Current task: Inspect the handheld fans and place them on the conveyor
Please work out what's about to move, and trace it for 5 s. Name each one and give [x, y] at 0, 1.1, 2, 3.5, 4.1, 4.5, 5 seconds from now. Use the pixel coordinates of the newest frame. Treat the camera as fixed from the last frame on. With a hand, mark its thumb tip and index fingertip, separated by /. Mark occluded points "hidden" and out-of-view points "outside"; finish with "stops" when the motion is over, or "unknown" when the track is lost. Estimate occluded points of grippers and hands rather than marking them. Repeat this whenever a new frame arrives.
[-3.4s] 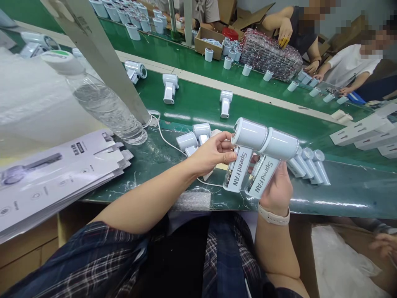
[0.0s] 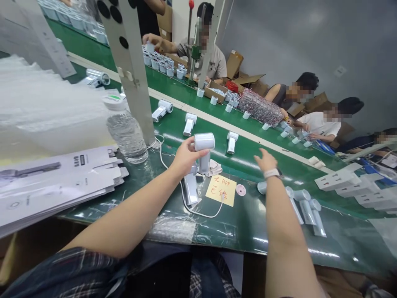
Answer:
light blue handheld fan: [204, 150] [203, 152] [199, 153] [216, 171] [224, 169] [224, 168] [222, 165]
light blue handheld fan: [232, 142] [215, 153] [211, 152] [229, 158] [252, 187] [249, 186] [249, 188]
left hand: [210, 149]/[203, 140] [193, 145]/[211, 156] [188, 145]/[205, 160] [218, 175]/[225, 169] [228, 191]/[226, 171] [228, 189]/[225, 172] [225, 186]/[225, 168]
right hand: [255, 141]/[254, 138] [205, 198]/[207, 201] [205, 185]/[202, 193] [231, 186]/[232, 175] [242, 199]/[241, 192] stops

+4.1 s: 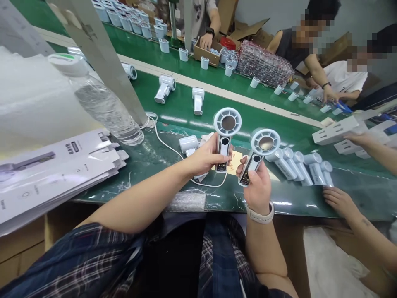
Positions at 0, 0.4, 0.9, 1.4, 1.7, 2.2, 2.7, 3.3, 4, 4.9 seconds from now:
light blue handheld fan: [225, 137] [226, 137] [223, 134] [219, 133] [225, 137] [225, 139] [228, 145] [231, 151] [234, 155] [238, 158]
light blue handheld fan: [259, 154] [255, 153] [256, 155] [250, 159] [252, 159] [253, 159] [253, 161] [256, 161] [262, 169] [261, 168]
left hand: [232, 160]/[229, 140] [232, 158]/[227, 141] [228, 155]/[226, 138] [227, 144]/[221, 136] [233, 150]/[226, 143] [232, 152]/[227, 144] [231, 144]/[224, 144] [233, 165]/[237, 151] stops
right hand: [248, 167]/[247, 161] [244, 167]/[244, 160] [246, 169]/[246, 160] [246, 166]/[242, 164] [247, 167]/[243, 164] [246, 164]/[244, 163] [261, 160]/[244, 158] [263, 166]/[253, 158] [272, 170]/[261, 160] [270, 167]/[261, 158]

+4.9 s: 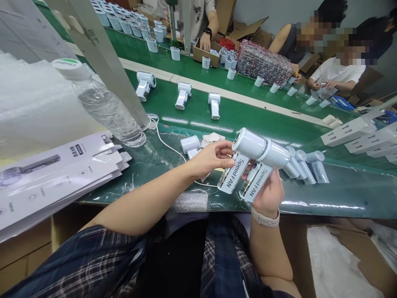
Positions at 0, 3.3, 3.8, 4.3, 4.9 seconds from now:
light blue handheld fan: [191, 147] [192, 154] [148, 154] [143, 147] [143, 147]
light blue handheld fan: [240, 157] [347, 181] [332, 183] hidden hidden
light blue handheld fan: [264, 167] [360, 195] hidden hidden hidden
light blue handheld fan: [215, 105] [215, 105] [215, 105] [231, 109] [223, 101]
left hand: [238, 165]/[238, 152] [195, 145]/[188, 137] [162, 141]/[163, 131] [215, 150]/[219, 139] [214, 142]/[219, 132]
right hand: [273, 166]/[264, 158] [337, 192]/[359, 186] [323, 154]/[326, 150] [230, 115]/[235, 112] [206, 112]/[212, 109]

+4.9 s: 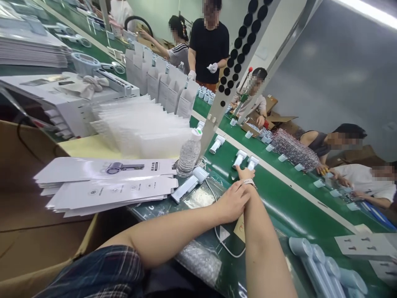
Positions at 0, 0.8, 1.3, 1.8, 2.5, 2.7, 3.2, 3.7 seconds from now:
light blue handheld fan: [252, 164] [252, 164] [248, 173] [247, 199] [250, 194] stops
light blue handheld fan: [239, 159] [243, 160] [240, 172] [239, 195] [243, 193] [242, 192] [244, 192] [247, 194]
left hand: [242, 203]/[249, 195] [242, 202]/[247, 195] [245, 192]/[242, 187] [242, 180]/[246, 198] [230, 177]/[238, 193] [229, 175]/[237, 193] [230, 177]/[238, 194] [233, 183]/[237, 198]
right hand: [238, 169]/[243, 169] [239, 171]/[244, 170] [246, 178]/[249, 187] [237, 236]/[233, 230] [229, 231]/[229, 223] [229, 224]/[226, 227] [234, 224]/[229, 225] [232, 223]/[224, 228]

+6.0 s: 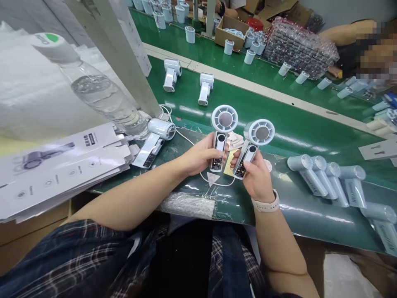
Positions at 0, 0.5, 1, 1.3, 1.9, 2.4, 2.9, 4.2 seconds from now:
light blue handheld fan: [253, 145] [251, 146] [250, 147] [248, 149] [252, 149] [254, 150] [255, 152] [255, 158]
light blue handheld fan: [221, 136] [225, 135] [223, 135] [219, 132] [223, 139] [220, 136] [224, 141] [224, 145]
left hand: [228, 155]/[227, 138] [230, 159]/[226, 142] [228, 158]/[225, 141] [225, 147]/[221, 137] [229, 152]/[226, 140] [231, 155]/[221, 134] [220, 144]/[219, 138] [221, 150]/[226, 141]
right hand: [241, 158]/[243, 151] [240, 161]/[241, 152] [240, 162]/[240, 153] [244, 158]/[239, 155] [249, 157]/[240, 153] [258, 160]/[242, 158] [263, 157]/[242, 164] [264, 158]/[254, 153]

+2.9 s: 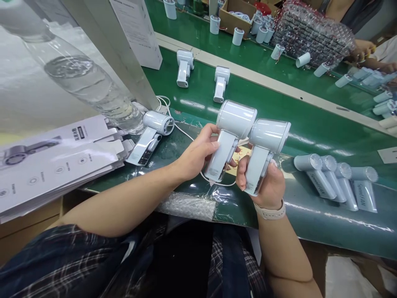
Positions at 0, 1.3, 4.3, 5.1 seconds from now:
light blue handheld fan: [264, 152] [263, 159] [396, 199] hidden
light blue handheld fan: [228, 139] [228, 144] [380, 191] hidden
light blue handheld fan: [221, 83] [221, 83] [221, 83] [236, 79]
left hand: [224, 143]/[223, 135] [225, 149]/[230, 139] [236, 168]/[238, 157] [232, 154]/[240, 147]
right hand: [273, 159]/[248, 165] [274, 159]/[261, 153] [385, 181]/[396, 174] [222, 89]/[226, 87]

